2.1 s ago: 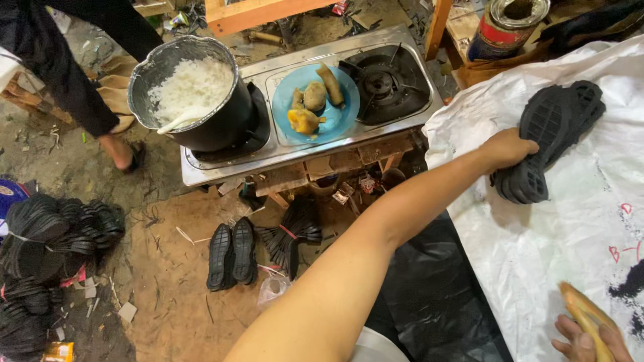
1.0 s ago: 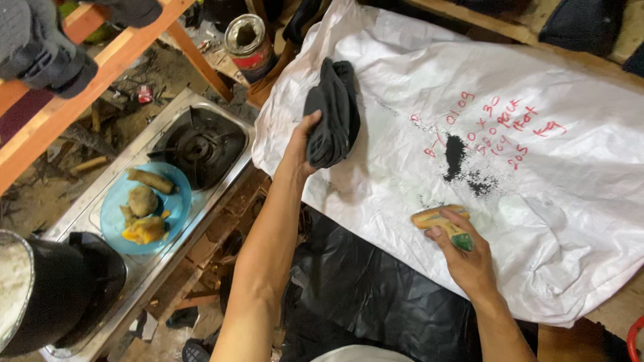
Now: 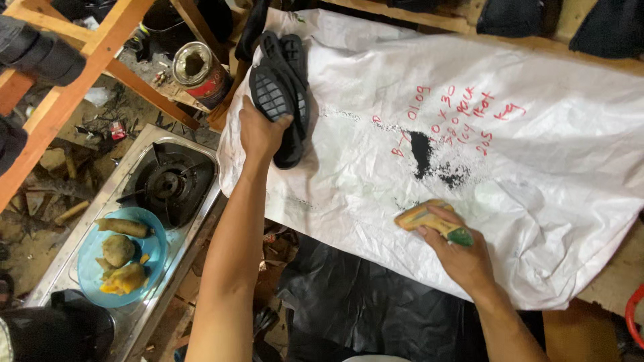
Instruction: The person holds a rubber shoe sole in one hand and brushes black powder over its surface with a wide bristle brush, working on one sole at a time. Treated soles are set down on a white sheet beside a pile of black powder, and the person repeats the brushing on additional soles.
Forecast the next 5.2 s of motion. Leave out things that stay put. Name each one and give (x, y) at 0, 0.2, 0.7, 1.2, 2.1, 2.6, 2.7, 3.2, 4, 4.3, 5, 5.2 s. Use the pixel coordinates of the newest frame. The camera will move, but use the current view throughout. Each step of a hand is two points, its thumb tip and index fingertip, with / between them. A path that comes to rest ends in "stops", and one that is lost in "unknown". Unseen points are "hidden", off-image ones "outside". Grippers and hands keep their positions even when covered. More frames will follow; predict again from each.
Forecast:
wide wooden paintbrush with green tip: (431, 218) (438, 222) (444, 226) (453, 212) (385, 201) (383, 194) (385, 189) (387, 154) (371, 193) (392, 138) (462, 133) (438, 150)
stack of black rubber soles: (281, 99) (282, 104) (275, 115) stops
black rubber shoe sole: hidden hidden (286, 124) (366, 182) (382, 185) (375, 184) (378, 182) (369, 191) (376, 169) (368, 188) (365, 183) (368, 198)
left hand: (291, 119)/(251, 100) (297, 140)/(274, 129) (302, 163)/(296, 144) (336, 227)/(327, 208) (344, 233)/(342, 213) (341, 234)/(337, 213) (341, 234)/(336, 213) (341, 234)/(336, 215) (341, 230)/(333, 211) (339, 232)/(333, 214) (322, 211)/(326, 213) (334, 226)/(335, 227)
right hand: (422, 232)/(430, 210) (426, 232)/(437, 211) (430, 231)/(446, 222) (431, 219)/(439, 208) (386, 204)/(364, 199) (375, 226)/(368, 213) (374, 206)/(376, 195) (379, 160)/(387, 147) (359, 205)/(378, 201) (378, 148)/(395, 142) (437, 141)/(442, 142) (414, 161)/(417, 163)

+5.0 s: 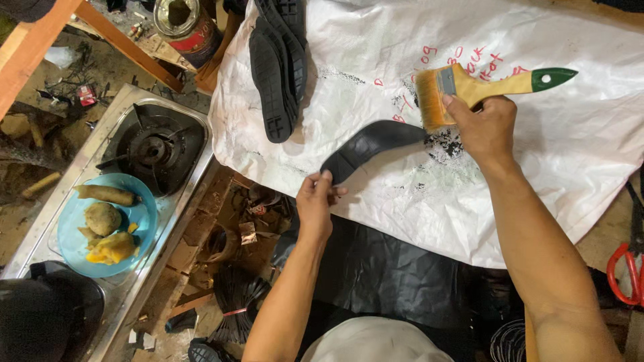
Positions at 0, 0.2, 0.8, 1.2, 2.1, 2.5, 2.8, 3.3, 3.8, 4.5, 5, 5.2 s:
wide wooden paintbrush with green tip: (473, 89) (448, 107) (375, 171) (435, 103) (366, 151) (405, 100) (427, 119) (448, 138) (398, 119) (413, 96) (406, 119) (373, 117)
black rubber shoe sole: (370, 144) (372, 159) (388, 146) (381, 160) (360, 160) (360, 163) (358, 159) (375, 163) (370, 173) (312, 183) (345, 160) (341, 167)
left hand: (328, 172)/(330, 175) (338, 188)/(339, 189) (346, 197)/(348, 185) (347, 198)/(344, 181) (332, 201)/(332, 188) (330, 202)/(328, 190) (325, 202)/(327, 191) (358, 212)/(354, 192) (352, 220)/(351, 197) (279, 183)/(273, 177) (325, 195)/(333, 199) (327, 197)/(333, 203)
right hand: (448, 98)/(452, 99) (424, 118)/(427, 121) (371, 172)/(380, 169) (419, 111)/(430, 108) (356, 170)/(357, 155) (383, 119)/(399, 116) (410, 133)/(418, 127) (435, 150)/(447, 149) (391, 137)/(403, 132) (398, 99)/(409, 108) (396, 131)/(401, 129) (368, 126)/(378, 123)

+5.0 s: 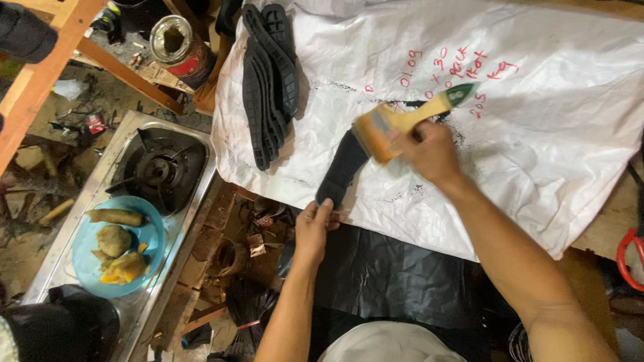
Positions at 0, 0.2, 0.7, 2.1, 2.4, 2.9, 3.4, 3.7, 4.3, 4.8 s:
wide wooden paintbrush with green tip: (402, 121) (369, 121) (410, 137) (427, 148) (423, 147) (418, 132) (373, 169) (379, 170) (367, 167) (390, 88)
black rubber shoe sole: (345, 166) (342, 173) (346, 162) hidden (605, 238) stops
black rubber shoe sole: hidden hidden hidden hidden hidden (285, 115) (372, 143) (373, 140) (372, 139) (366, 150)
left hand: (328, 201)/(336, 205) (330, 203)/(337, 208) (329, 201)/(332, 187) (271, 161)/(250, 153) (278, 155)/(258, 147) (304, 164)/(283, 148) (346, 198)/(344, 179) (344, 193)/(341, 176) (343, 192)/(340, 177) (338, 192)/(337, 177)
right hand: (392, 133)/(397, 131) (364, 130)/(374, 126) (404, 145)/(410, 145) unknown

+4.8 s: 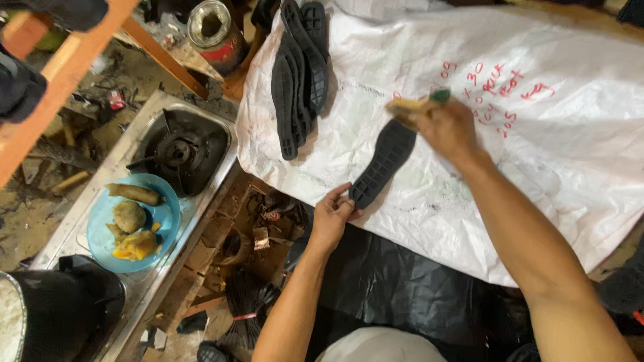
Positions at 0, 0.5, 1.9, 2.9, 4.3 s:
wide wooden paintbrush with green tip: (416, 105) (459, 107) (410, 113) (382, 116) (419, 235)
black rubber shoe sole: (383, 163) (392, 152) (373, 164) (357, 166) outside
left hand: (351, 202)/(350, 186) (358, 198)/(357, 188) (345, 196)/(347, 189) (322, 192)/(338, 208) outside
right hand: (402, 118)/(413, 121) (441, 119)/(448, 113) (405, 121)/(413, 115) (372, 134)/(375, 126) (427, 253)/(426, 237)

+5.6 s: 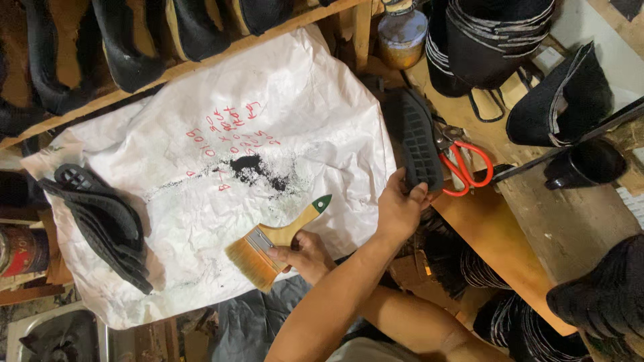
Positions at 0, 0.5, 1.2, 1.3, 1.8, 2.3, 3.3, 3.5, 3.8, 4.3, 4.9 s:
wide wooden paintbrush with green tip: (276, 239) (276, 231) (268, 175) (256, 177) (248, 159) (198, 238) (174, 226) (186, 242) (178, 175) (182, 153) (186, 223)
black rubber shoe sole: (420, 143) (413, 129) (386, 140) stops
black rubber shoe sole: hidden hidden hidden hidden (114, 225) (210, 199) (207, 197) (204, 194) (211, 213) (209, 209) (204, 189)
left hand: (423, 185)/(407, 169) (426, 188)/(400, 157) (150, 237)/(122, 240) (130, 256)/(115, 267) (135, 256)/(129, 247) (208, 257)/(207, 245) (208, 255)/(206, 243) (207, 254)/(205, 242) (209, 255)/(207, 244) (208, 255)/(207, 245) (211, 250)/(210, 241)
right hand: (274, 251)/(272, 244) (272, 244)/(270, 239) (262, 187)/(261, 178) (251, 189)/(250, 181) (240, 172)/(241, 163) (199, 231)/(189, 226) (185, 227)/(163, 237) (190, 228)/(181, 226) (181, 180)/(184, 166) (183, 162)/(192, 151) (186, 224)/(185, 212)

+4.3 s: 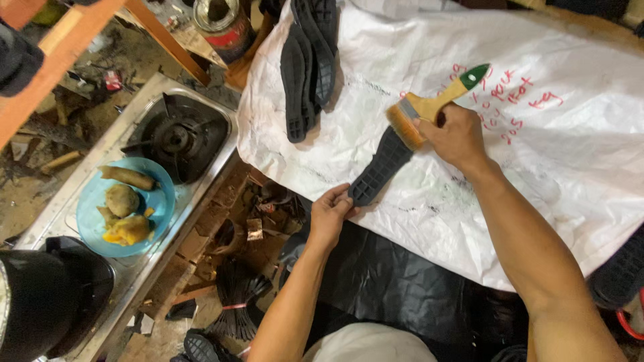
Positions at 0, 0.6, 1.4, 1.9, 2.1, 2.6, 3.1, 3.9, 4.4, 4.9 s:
wide wooden paintbrush with green tip: (430, 109) (385, 171) (472, 100) (378, 166) (379, 155) (440, 97) (455, 105) (413, 107) (435, 160) (442, 177)
black rubber shoe sole: (382, 164) (395, 145) (395, 149) (386, 142) (386, 140) (381, 155) (371, 149) (372, 158) (381, 185) outside
left hand: (349, 199)/(349, 187) (354, 196)/(353, 185) (358, 190)/(357, 177) (349, 193)/(349, 182) (348, 194)/(344, 180) (349, 192)/(346, 177) (336, 177)/(345, 179) (340, 189)/(346, 190) (361, 212)/(362, 181) (643, 314)/outside
right hand: (423, 117)/(437, 114) (387, 174)/(391, 161) (453, 112)/(460, 108) (377, 170)/(381, 157) (374, 164)/(380, 155) (423, 115)/(436, 112) (429, 118)/(434, 113) (406, 110)/(423, 112) (421, 162)/(427, 161) (434, 187)/(440, 187)

